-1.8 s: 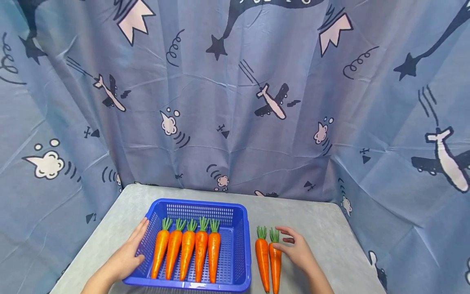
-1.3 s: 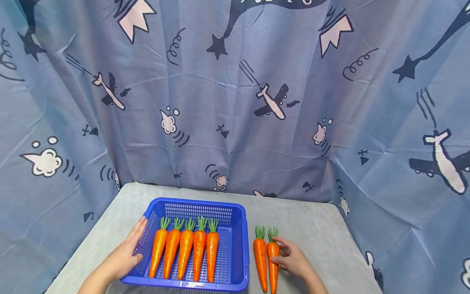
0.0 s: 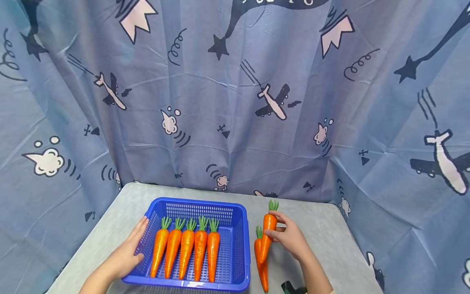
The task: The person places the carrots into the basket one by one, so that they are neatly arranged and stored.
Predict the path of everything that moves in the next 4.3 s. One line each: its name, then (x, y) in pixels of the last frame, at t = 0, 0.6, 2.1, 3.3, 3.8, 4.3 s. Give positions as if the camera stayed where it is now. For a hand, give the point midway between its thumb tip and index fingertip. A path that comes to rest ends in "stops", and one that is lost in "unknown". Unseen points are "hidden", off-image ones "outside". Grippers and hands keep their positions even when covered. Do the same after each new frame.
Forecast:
orange carrot with green top: (267, 232) (251, 221) (195, 223) (177, 244) stops
right hand: (274, 221) (257, 209) (201, 212) (183, 232) (185, 224) (196, 216)

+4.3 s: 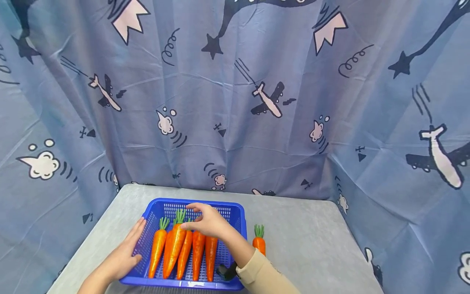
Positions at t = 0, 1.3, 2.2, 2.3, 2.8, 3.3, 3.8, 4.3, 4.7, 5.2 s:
orange carrot with green top: (259, 247) (259, 247) (258, 255) (258, 256) (259, 254) (256, 237) (246, 220) (224, 215) (205, 218) (191, 230)
right hand: (192, 216) (247, 211) (264, 239) (264, 241) (264, 242) (265, 225) (259, 207) (236, 201) (216, 206) (201, 219)

